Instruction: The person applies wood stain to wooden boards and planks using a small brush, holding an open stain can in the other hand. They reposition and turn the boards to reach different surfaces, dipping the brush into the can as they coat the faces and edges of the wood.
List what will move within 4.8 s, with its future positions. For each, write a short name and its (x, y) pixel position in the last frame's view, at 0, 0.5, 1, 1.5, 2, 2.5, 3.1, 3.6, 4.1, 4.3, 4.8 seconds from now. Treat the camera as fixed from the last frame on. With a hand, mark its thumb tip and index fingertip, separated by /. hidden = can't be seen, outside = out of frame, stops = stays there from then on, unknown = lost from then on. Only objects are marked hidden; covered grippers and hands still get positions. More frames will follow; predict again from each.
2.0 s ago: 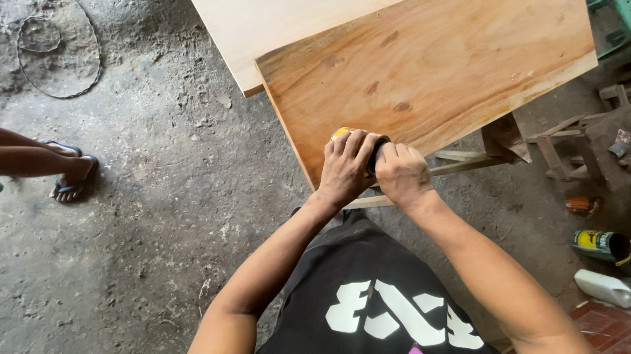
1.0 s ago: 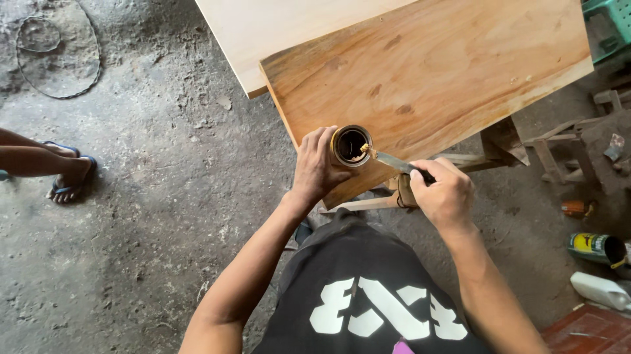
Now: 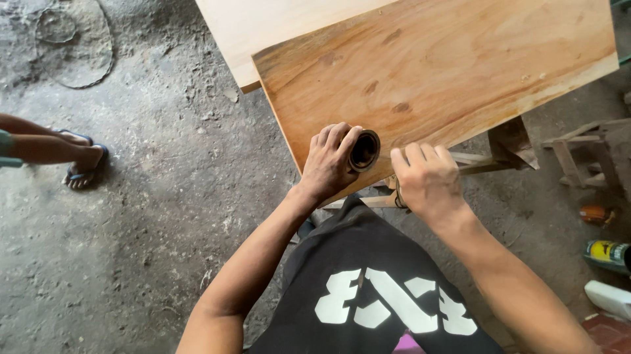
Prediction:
small open can with yellow label: (359, 149) (362, 148) (358, 146) (352, 150) (348, 140) (357, 138) (351, 142) (348, 145) (347, 148) (347, 148) (295, 79)
narrow putty knife with dark handle: (386, 153) (388, 153) (391, 152) (378, 157) (383, 150) (389, 154) (396, 157) (383, 171) (404, 167) (426, 169) (438, 144)
left hand: (355, 168)/(359, 128) (360, 161)/(368, 127) (360, 163)/(354, 125) (351, 167)/(347, 127) (347, 160)/(344, 117) (357, 156)/(357, 115) (350, 163)/(346, 120) (349, 165)/(342, 122) (353, 173)/(330, 121) (364, 168)/(355, 120) (302, 84)/(290, 61)
right hand: (405, 163)/(401, 152) (374, 162)/(376, 160) (406, 157)/(401, 151) (402, 162)/(394, 155) (398, 163)/(397, 161) (366, 150)/(366, 143) (411, 161)/(410, 154) (398, 174)/(396, 170) (417, 174)/(417, 164) (437, 180)/(439, 170) (446, 152)/(446, 145)

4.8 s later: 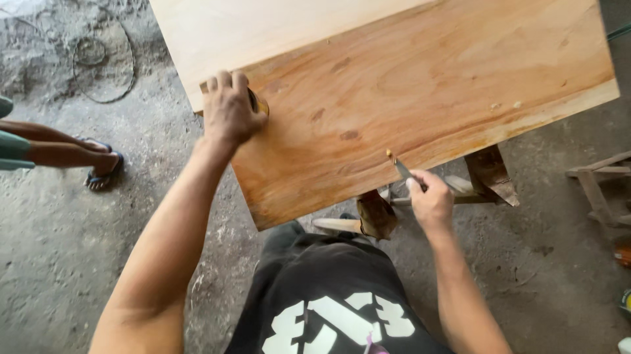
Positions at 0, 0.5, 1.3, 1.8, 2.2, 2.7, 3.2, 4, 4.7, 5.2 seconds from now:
narrow putty knife with dark handle: (404, 171) (386, 97) (394, 92) (391, 93) (385, 100) (385, 84) (364, 97) (371, 122) (350, 123) (359, 127)
right hand: (411, 180)/(413, 173) (396, 112)/(391, 100) (399, 107)/(394, 97) (396, 101)/(390, 90) (397, 107)/(391, 98) (393, 99)/(388, 88) (381, 105)/(374, 93) (384, 131)/(379, 120) (365, 136)/(359, 123) (372, 132)/(366, 121)

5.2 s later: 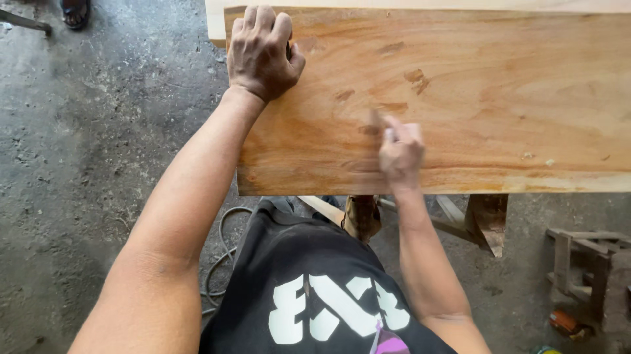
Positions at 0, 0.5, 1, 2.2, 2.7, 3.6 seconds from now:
narrow putty knife with dark handle: (380, 120) (438, 57) (405, 59) (398, 53) (324, 50) (381, 63)
right hand: (391, 130)/(389, 116) (440, 68)/(440, 56) (410, 73)/(412, 59) (393, 69)/(390, 57) (345, 54)/(335, 39) (399, 73)/(395, 65)

